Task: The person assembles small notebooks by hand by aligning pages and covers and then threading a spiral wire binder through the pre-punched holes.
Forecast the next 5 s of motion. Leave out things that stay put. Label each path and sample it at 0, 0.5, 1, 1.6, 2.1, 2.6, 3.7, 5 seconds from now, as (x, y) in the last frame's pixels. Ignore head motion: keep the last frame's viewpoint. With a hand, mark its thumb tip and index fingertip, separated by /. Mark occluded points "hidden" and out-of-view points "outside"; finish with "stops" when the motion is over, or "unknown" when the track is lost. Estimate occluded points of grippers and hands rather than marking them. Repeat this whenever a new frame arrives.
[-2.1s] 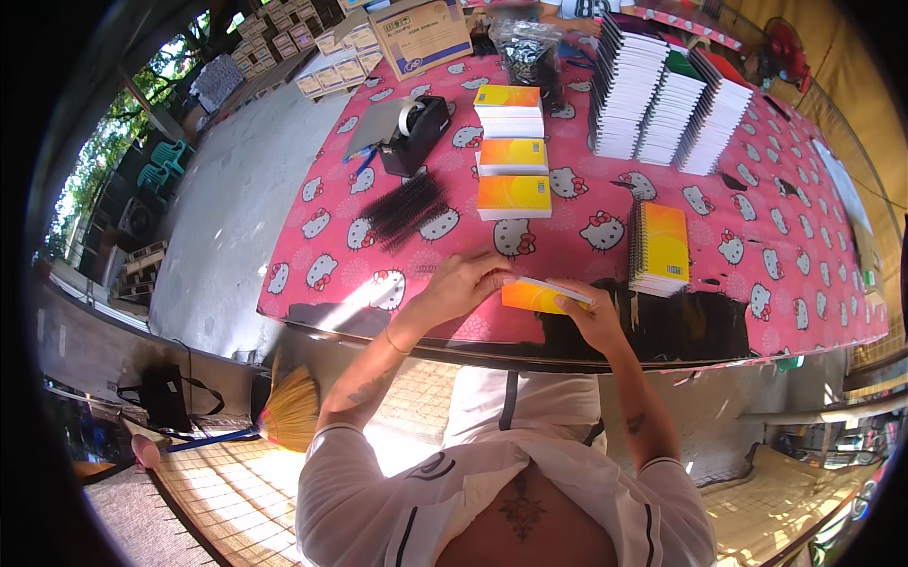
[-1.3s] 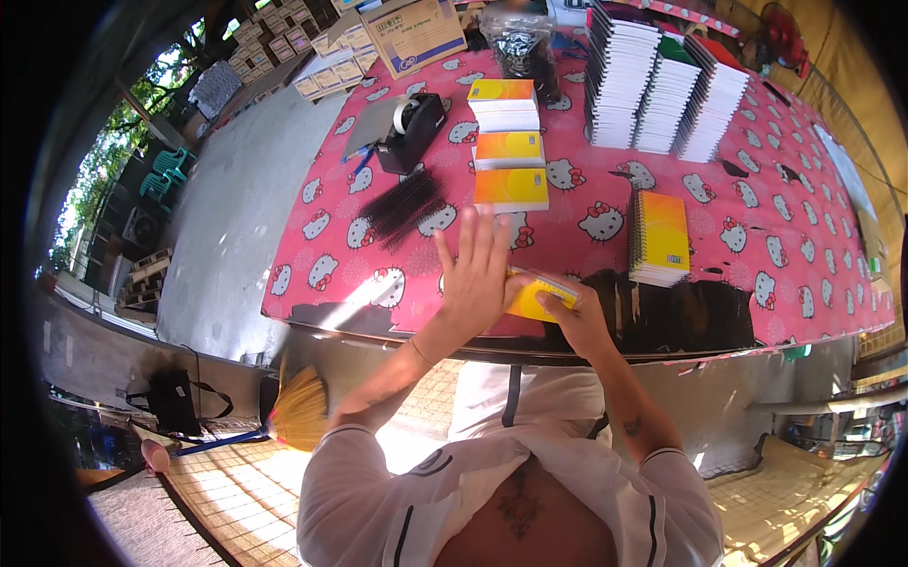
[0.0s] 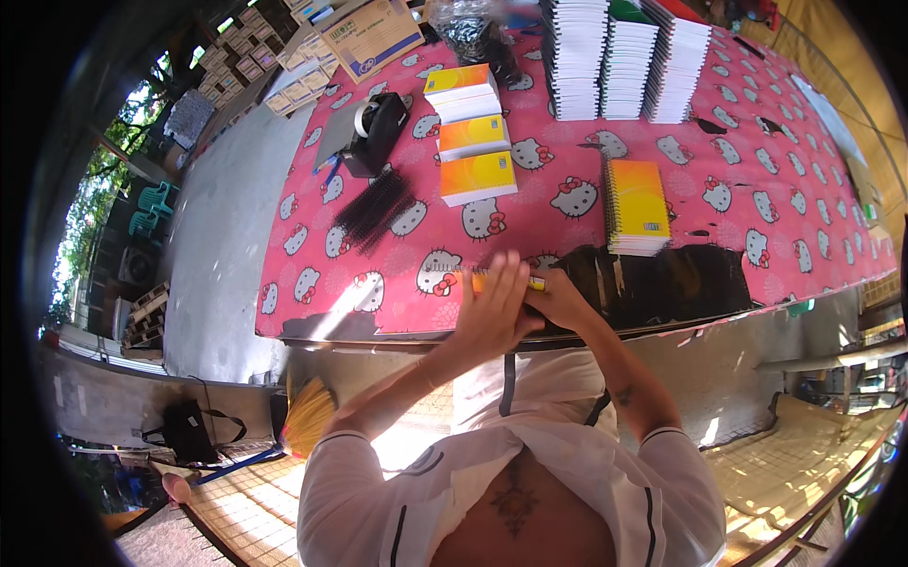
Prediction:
yellow-orange notebook: (522, 283) (534, 287) (526, 289) (545, 237) (644, 195) stops
yellow-orange notebook: (477, 174) (477, 174) (477, 174) (477, 174) (477, 174) (477, 174) (482, 169) (511, 248)
left hand: (541, 321)/(521, 265) (524, 286)/(524, 269) (526, 289)/(526, 280) (543, 264)/(543, 243) (633, 175)/(635, 155) (473, 195)/(475, 185) (478, 170)/(476, 165) (489, 243)/(498, 222)
right hand: (520, 292)/(509, 273) (513, 295)/(516, 284) (548, 279)/(543, 272) (557, 264)/(565, 234) (657, 192)/(664, 177) (629, 206)/(632, 181) (509, 169)/(513, 155) (518, 247)/(517, 209)

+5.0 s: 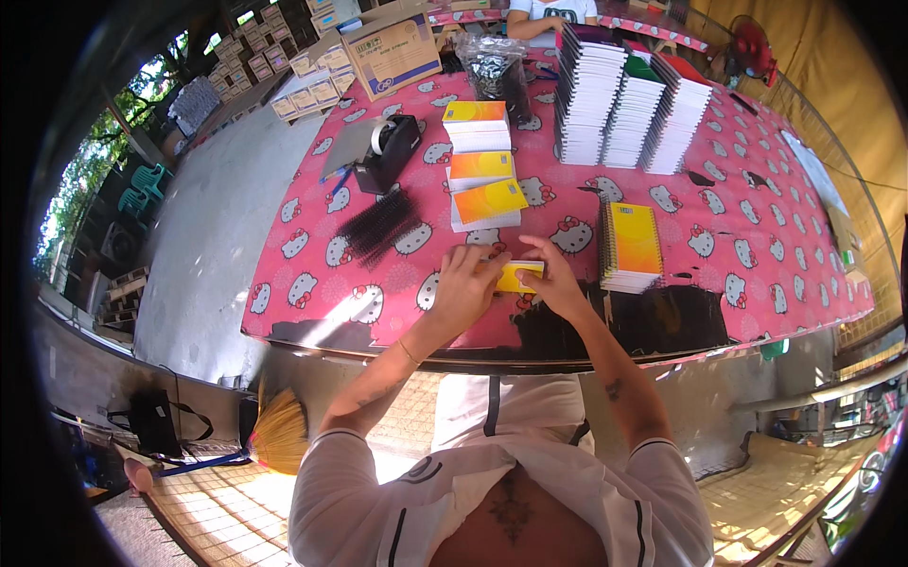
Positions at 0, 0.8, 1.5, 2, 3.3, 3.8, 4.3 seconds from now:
yellow-orange notebook: (514, 276) (518, 290) (517, 291) (516, 293) (515, 298) (500, 303) (517, 311)
black spiral wire: hidden (414, 232) (466, 276) (469, 273) (514, 283) (495, 294) (521, 303)
left hand: (492, 270)/(504, 251) (418, 238)/(411, 229) (468, 283)/(466, 274) (471, 278)/(468, 271) (524, 355)/(501, 299) (521, 364)/(505, 314) (531, 345)/(511, 291)
right hand: (517, 277)/(519, 242) (531, 296)/(523, 282) (531, 296)/(524, 283) (531, 298)/(524, 286) (524, 307)/(519, 292) (512, 314)/(507, 298) (514, 317)/(510, 300)

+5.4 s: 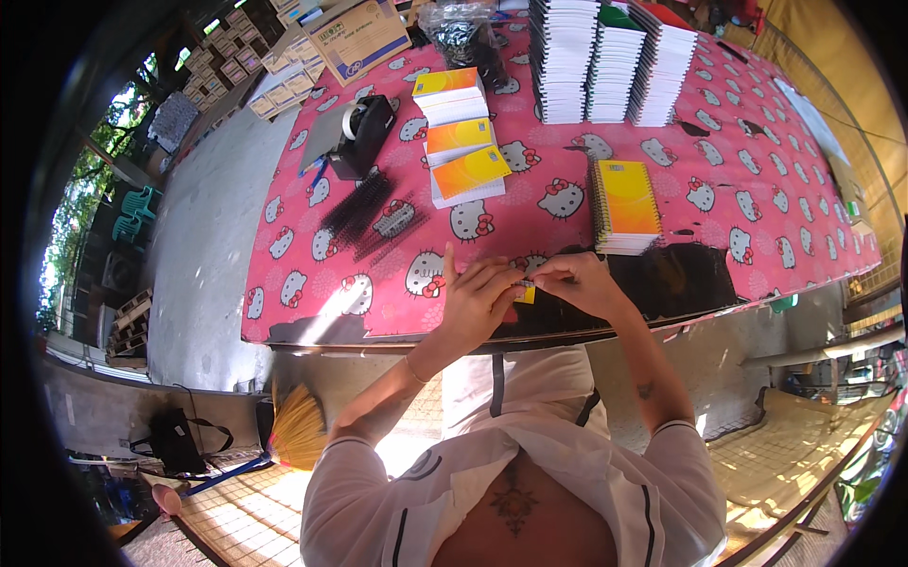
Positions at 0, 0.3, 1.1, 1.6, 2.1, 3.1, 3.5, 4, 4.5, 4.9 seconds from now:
yellow-orange notebook: (522, 292) (532, 288) (629, 196) stops
yellow-orange notebook: (471, 173) (471, 173) (471, 173) (475, 168) (471, 171) (498, 259) (495, 263) (502, 263) (502, 264) (504, 272)
black spiral wire: hidden hidden hidden hidden hidden hidden (391, 220) (436, 262) (449, 255) (464, 257)
left hand: (518, 290)/(518, 275) (514, 281)/(521, 264) (553, 198)/(558, 184) (471, 187)/(473, 179) (468, 180)/(468, 174) (480, 272)/(477, 243) (395, 229)/(386, 218) (445, 266)/(443, 251) (454, 259)/(450, 244) (468, 270)/(466, 246)
right hand: (541, 283)/(536, 276) (553, 269)/(557, 259) (654, 242)/(679, 207) (509, 237)/(513, 212) (496, 198)/(498, 173) (508, 259)/(512, 237) (508, 266)/(501, 251) (518, 265)/(508, 253) (517, 266)/(509, 255) (519, 274)/(513, 262)

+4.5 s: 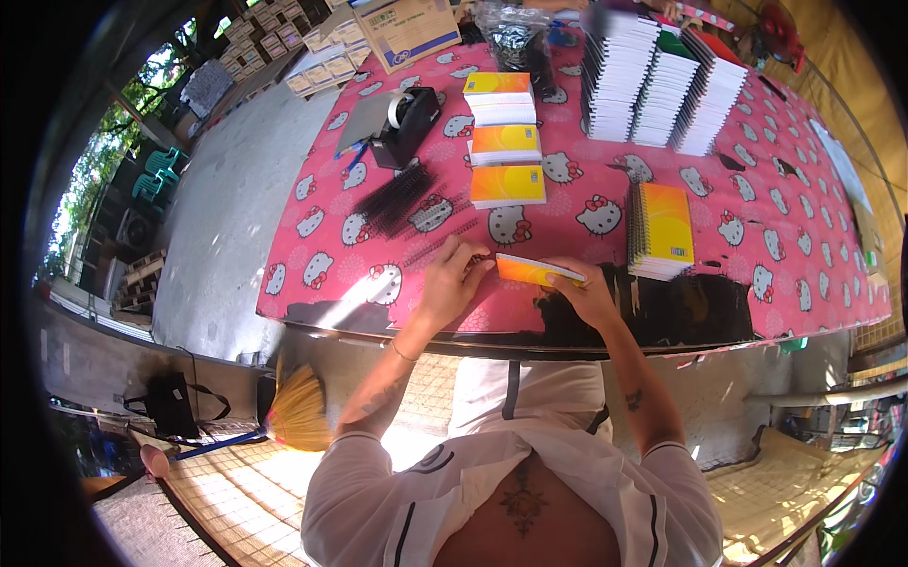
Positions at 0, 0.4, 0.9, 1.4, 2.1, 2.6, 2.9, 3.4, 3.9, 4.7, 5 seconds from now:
yellow-orange notebook: (536, 272) (537, 280) (552, 282) (554, 287) (552, 293) (553, 294) (557, 298) (555, 305) (660, 234) (669, 222) (668, 219)
black spiral wire: (485, 257) (499, 260) (545, 261) (552, 268) (551, 285) (554, 289) (557, 290) (561, 292) hidden hidden hidden
left hand: (489, 261)/(487, 246) (502, 274)/(503, 250) (535, 300)/(517, 242) (551, 299)/(530, 239) (553, 312)/(530, 255) (565, 324)/(549, 266) (546, 300)/(544, 275) (547, 300)/(550, 285) (635, 260)/(652, 241) (651, 184)/(654, 170) (564, 191)/(564, 180)
right hand: (550, 276)/(542, 264) (551, 284)/(546, 272) (550, 286)/(546, 272) (548, 291)/(545, 275) (540, 301)/(537, 283) (535, 302)/(533, 287) (536, 306)/(539, 289) (571, 297)/(570, 291) (652, 269)/(664, 224) (686, 212)/(691, 197) (657, 248)/(678, 210)

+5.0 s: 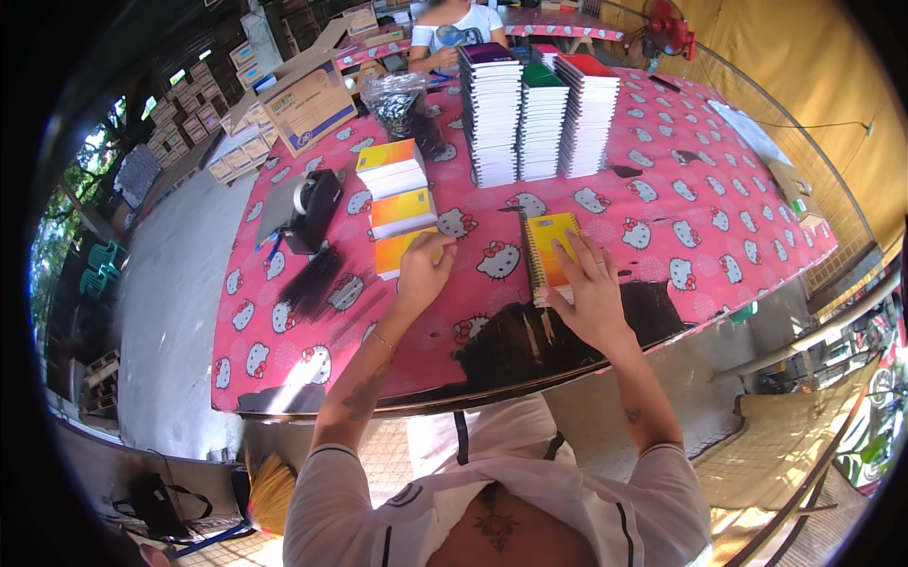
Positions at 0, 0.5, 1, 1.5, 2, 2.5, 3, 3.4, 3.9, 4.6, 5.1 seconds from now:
yellow-orange notebook: (397, 252) (397, 252) (397, 252) (397, 252) (397, 252) (426, 238) (408, 249) (442, 317) (444, 316) (448, 318) (457, 327)
black spiral wire: hidden hidden hidden hidden hidden hidden hidden hidden (356, 303) (407, 307) (416, 311)
left hand: (460, 245)/(458, 235) (536, 241)/(541, 250) (564, 296)/(558, 276) (572, 318)/(574, 314) (417, 265)/(420, 254) (419, 255)/(419, 244) (406, 252)/(411, 230) (434, 318)/(427, 291) (378, 298)/(370, 287) (408, 312)/(406, 297) (420, 319)/(422, 311)
right hand: (556, 276)/(569, 235) (583, 241)/(576, 229) (562, 198)/(558, 204) (547, 190)/(556, 198) (608, 225)/(581, 231) (454, 273)/(460, 246) (444, 261)/(447, 229) (460, 320)/(460, 294) (468, 314)/(461, 301) (471, 316)/(463, 305) (482, 325)/(471, 315)

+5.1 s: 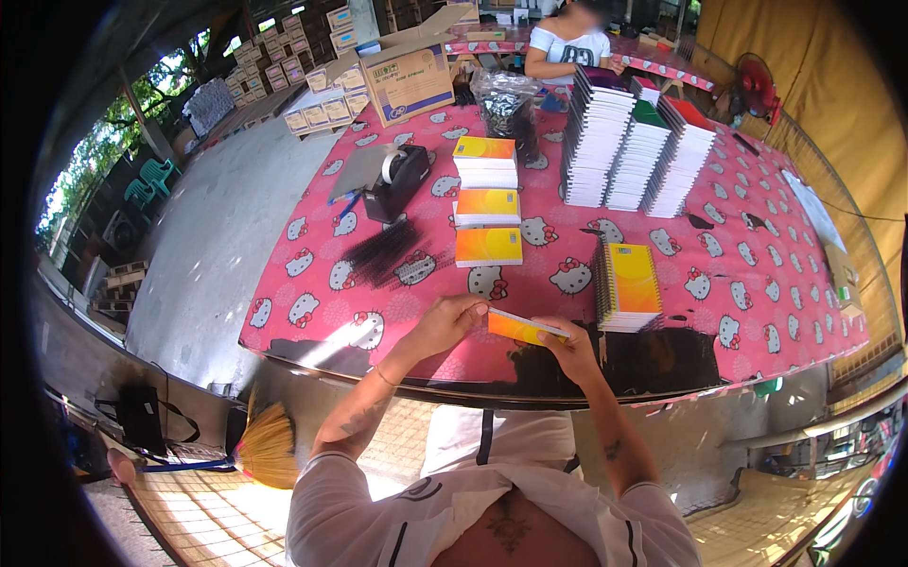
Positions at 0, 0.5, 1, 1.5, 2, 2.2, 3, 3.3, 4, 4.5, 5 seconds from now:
yellow-orange notebook: (524, 329) (525, 333) (519, 333) (520, 339) (523, 337) (521, 341) (527, 343) (527, 344) (533, 351) (609, 275) (636, 279)
black spiral wire: (482, 305) (496, 313) (508, 312) (522, 318) (523, 328) (518, 332) (528, 338) (532, 339) (541, 342) hidden hidden
left hand: (484, 313)/(488, 306) (496, 321)/(496, 309) (494, 337)/(487, 298) (509, 337)/(487, 282) (505, 359)/(495, 316) (502, 348)/(497, 314) (530, 368)/(521, 314) (540, 364)/(531, 310) (528, 343)/(530, 335) (577, 286)/(592, 275) (585, 283)/(596, 271)
right hand: (541, 333)/(533, 322) (541, 337)/(533, 324) (536, 334)/(532, 319) (529, 337)/(527, 320) (529, 342)/(523, 324) (522, 347)/(515, 330) (517, 348)/(514, 334) (518, 349)/(512, 335) (551, 350)/(549, 340) (629, 313)/(652, 285) (647, 317)/(670, 285)

